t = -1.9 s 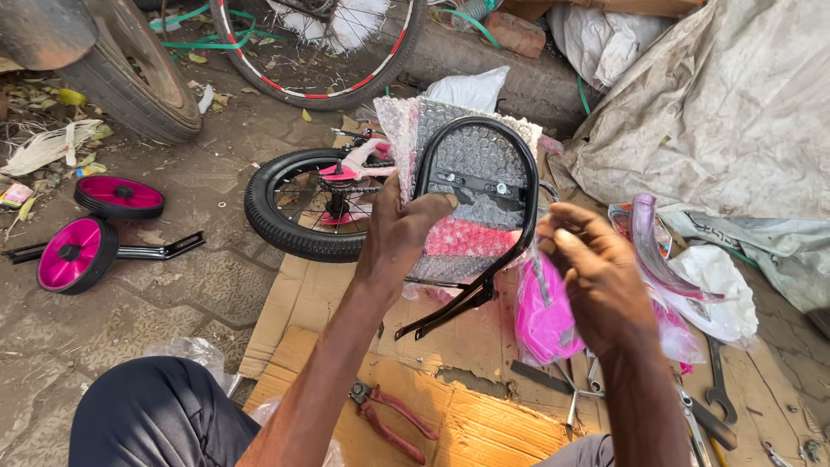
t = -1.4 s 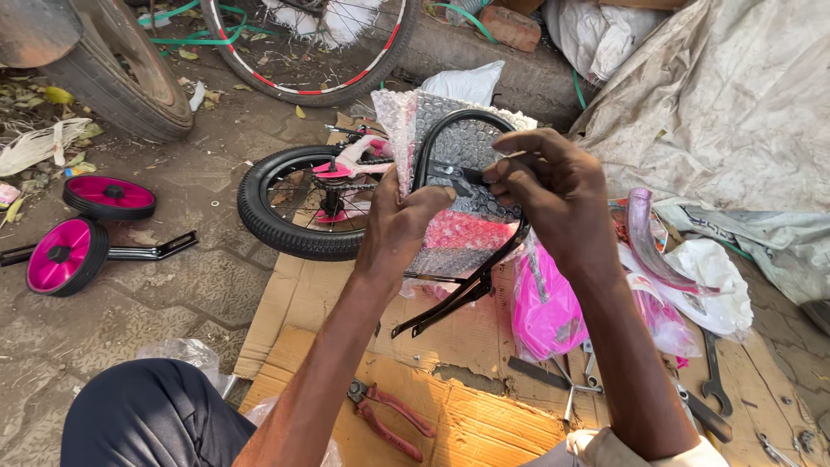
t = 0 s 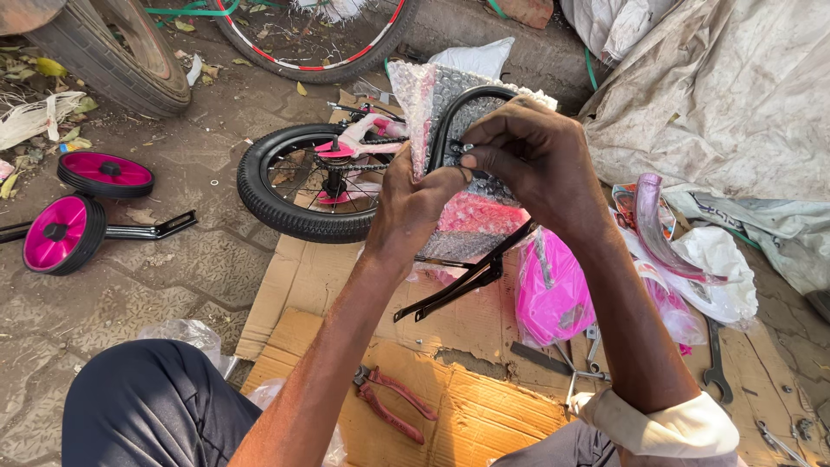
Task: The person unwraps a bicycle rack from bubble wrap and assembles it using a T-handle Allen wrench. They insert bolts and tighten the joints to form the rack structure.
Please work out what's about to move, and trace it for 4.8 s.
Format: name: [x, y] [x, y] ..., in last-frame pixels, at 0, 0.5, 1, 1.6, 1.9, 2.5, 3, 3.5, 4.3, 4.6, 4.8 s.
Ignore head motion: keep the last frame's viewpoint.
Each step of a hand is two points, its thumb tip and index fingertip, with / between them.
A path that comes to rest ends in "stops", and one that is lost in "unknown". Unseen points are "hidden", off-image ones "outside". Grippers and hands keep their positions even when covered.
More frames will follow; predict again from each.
black bicycle rack with bubble-wrapped pink seat and backrest: [469, 208] [472, 208] [473, 209] [474, 207] [470, 210] [468, 208] [425, 220] [460, 206] stops
left hand: [463, 172]/[454, 156] [470, 170]/[453, 157] [467, 173]/[458, 159] [463, 179]/[453, 170] [463, 177]/[453, 166] [458, 176]/[447, 163] [389, 208]/[397, 204] [433, 200]/[398, 184] [433, 204]/[406, 188] [425, 194]/[418, 186] [433, 193]/[415, 184]
right hand: [466, 160]/[467, 144] [464, 177]/[479, 152] [466, 163]/[483, 146] [514, 172]/[489, 159] [502, 168]/[484, 156] [469, 151]/[470, 141] [596, 202]/[589, 178] [499, 213]/[554, 145] [516, 216]/[554, 150] [510, 191]/[515, 160] [507, 169]/[514, 176]

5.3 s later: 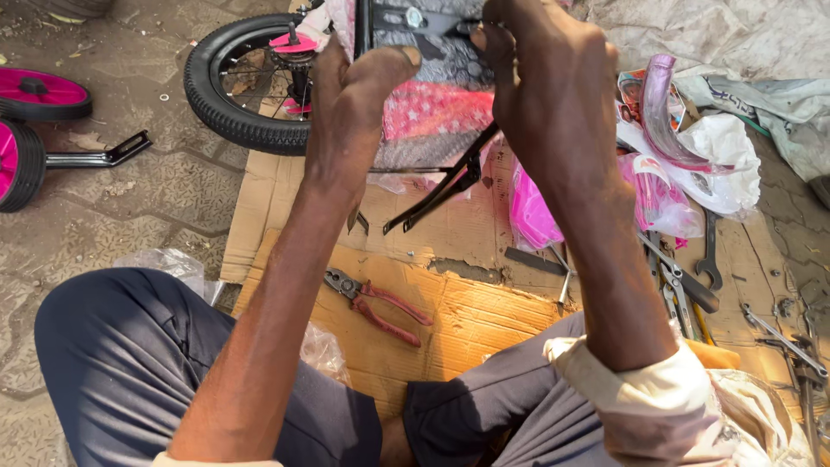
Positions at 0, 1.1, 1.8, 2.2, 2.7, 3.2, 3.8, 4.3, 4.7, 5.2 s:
black bicycle rack with bubble-wrapped pink seat and backrest: [434, 91] [316, 199] [316, 197] [309, 194] [309, 197] [308, 185] [314, 131] [295, 131] [287, 135] [286, 138]
Y-shaped metal socket wrench: [568, 272] [568, 272] [568, 272] [568, 272] [568, 272] [568, 272] [571, 268] [526, 206] [398, 164] [328, 124]
left hand: [405, 67]/[381, 41] [393, 200]/[362, 180] [390, 202]/[366, 176] [394, 202]/[366, 175] [386, 206]/[363, 185] [387, 194]/[360, 161] [351, 125]/[300, 76] [346, 122]/[277, 42] [343, 135]/[283, 55] [346, 144]/[285, 61]
right hand: [497, 33]/[494, 20] [417, 207]/[414, 192] [411, 194]/[414, 195] [415, 197]/[415, 201] [419, 204]/[417, 205] [444, 217]/[447, 233] [575, 300]/[582, 298] [535, 229]/[547, 188] [461, 189]/[455, 146] [443, 140]/[434, 134]

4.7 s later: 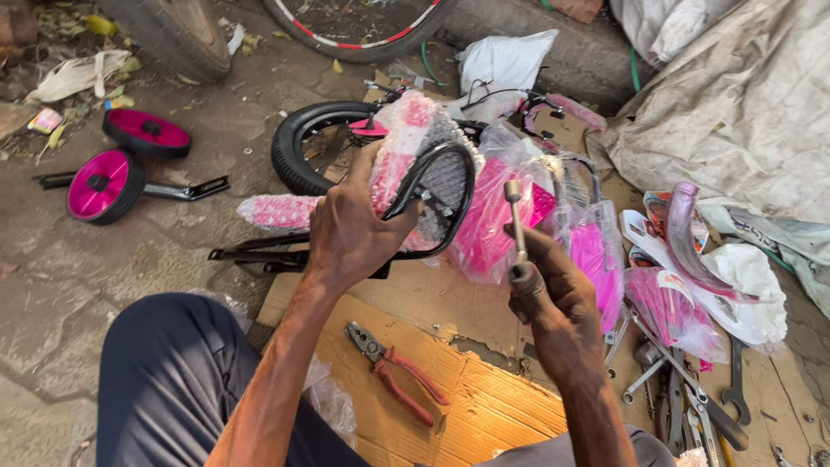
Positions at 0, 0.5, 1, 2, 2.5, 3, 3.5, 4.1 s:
black bicycle rack with bubble-wrapped pink seat and backrest: [370, 201] [367, 203] [369, 203] [357, 204] [358, 200] [368, 201] [376, 198] [392, 198]
Y-shaped metal socket wrench: [520, 246] [499, 217] [482, 232] [465, 223] [477, 225] [488, 225] [502, 219] [519, 214]
left hand: [415, 207]/[380, 140] [416, 215]/[380, 145] [430, 212]/[384, 122] [424, 216]/[430, 191] [424, 215]/[427, 189] [433, 209]/[435, 189] [434, 213]/[440, 192] [437, 215]/[445, 193]
right hand: [512, 267]/[509, 230] [503, 224]/[495, 218] [498, 222]/[533, 221] [489, 230]/[530, 197] [494, 214]/[492, 248] [503, 206]/[494, 242] [500, 217]/[504, 244] [486, 245]/[522, 201]

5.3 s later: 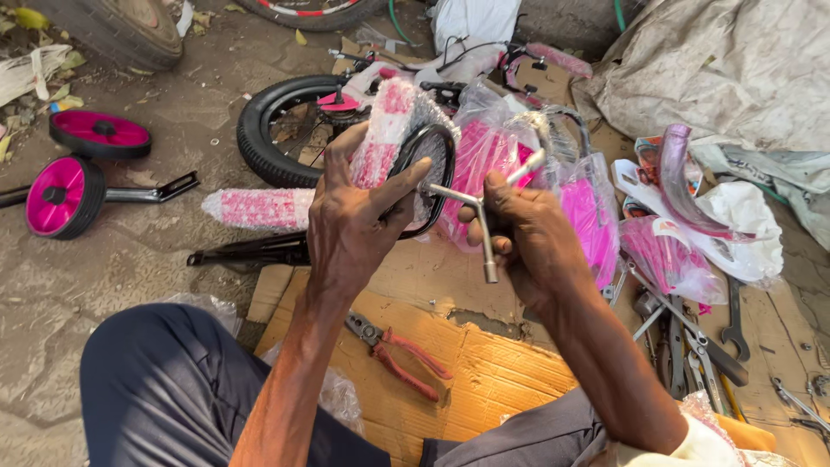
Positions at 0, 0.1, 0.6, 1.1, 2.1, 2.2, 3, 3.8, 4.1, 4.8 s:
Y-shaped metal socket wrench: [480, 204] [476, 206] [502, 221] [495, 211] [481, 219] [478, 220] [478, 222] [481, 221] [492, 230] [481, 230]
left hand: [407, 200]/[425, 161] [407, 198]/[411, 144] [387, 184]/[334, 104] [392, 189]/[338, 107] [390, 199]/[338, 126] [389, 201]/[348, 141] [390, 193]/[354, 139] [397, 195]/[361, 139] [403, 207]/[374, 144] [397, 198]/[360, 138]
right hand: [490, 178]/[470, 218] [493, 180]/[467, 215] [501, 235]/[495, 214] [497, 221]/[486, 195] [496, 226]/[513, 176] [486, 229]/[496, 180] [477, 238]/[487, 200] [491, 241]/[491, 194] [498, 212]/[488, 247] [485, 245]/[493, 203]

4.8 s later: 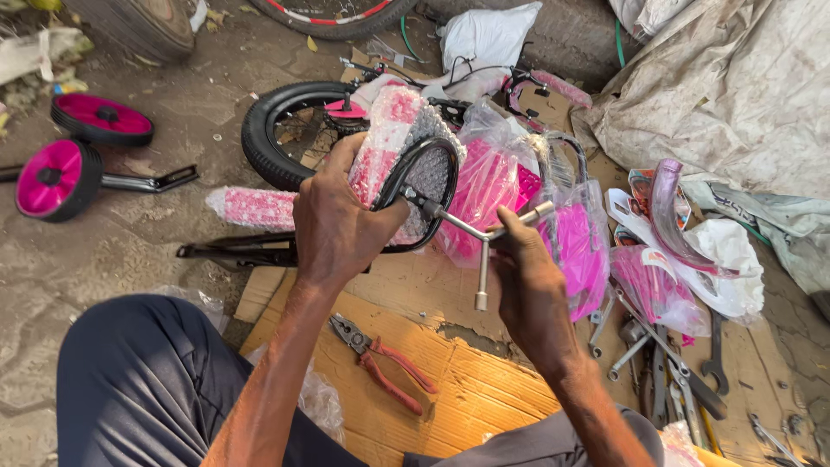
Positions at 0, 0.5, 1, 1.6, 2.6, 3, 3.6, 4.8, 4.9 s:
black bicycle rack with bubble-wrapped pink seat and backrest: [357, 188] [361, 188] [361, 194] [362, 202] [363, 200] [366, 203] [344, 141] [461, 191] [444, 201]
Y-shaped metal socket wrench: [486, 237] [495, 231] [483, 236] [487, 238] [479, 242] [482, 246] [487, 320] [489, 353] [489, 353]
left hand: [406, 200]/[375, 138] [412, 205]/[384, 140] [414, 209]/[383, 144] [423, 215]/[387, 149] [427, 214]/[385, 145] [424, 222]/[391, 153] [305, 96]/[265, 55] [411, 197]/[397, 178] [403, 203]/[395, 198]
right hand: [489, 252]/[500, 212] [491, 225]/[492, 263] [474, 236]/[468, 224] [475, 239]/[452, 212] [455, 239]/[455, 215] [451, 222]/[456, 242] [482, 323]/[491, 303] [520, 175]/[514, 174] [504, 173]/[506, 164]

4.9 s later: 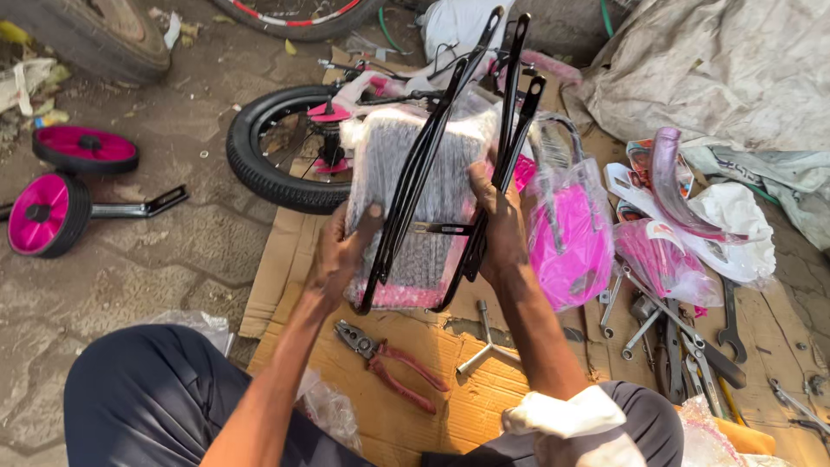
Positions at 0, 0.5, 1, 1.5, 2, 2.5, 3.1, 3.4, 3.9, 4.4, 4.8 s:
black bicycle rack with bubble-wrapped pink seat and backrest: [425, 201] [416, 209] [413, 216] [422, 225] [419, 221] [414, 221] [413, 223] [413, 218] [413, 222] stops
left hand: [382, 207]/[378, 202] [362, 217]/[374, 207] [392, 236]/[374, 232] [395, 243]/[368, 238] [402, 232]/[366, 226] [396, 233]/[378, 227] [388, 233]/[372, 224] [388, 232]/[375, 222] [389, 232]/[373, 227] [391, 231]/[370, 219] [386, 229]/[371, 218]
right hand: [483, 169]/[485, 158] [473, 170]/[460, 162] [528, 204]/[462, 182] [435, 225]/[427, 204] [421, 224]/[425, 208] [423, 217]/[426, 209] [424, 221]/[424, 212] [445, 214]/[428, 204] [428, 216]/[431, 215] [413, 202]/[404, 193] [381, 223]/[378, 209]

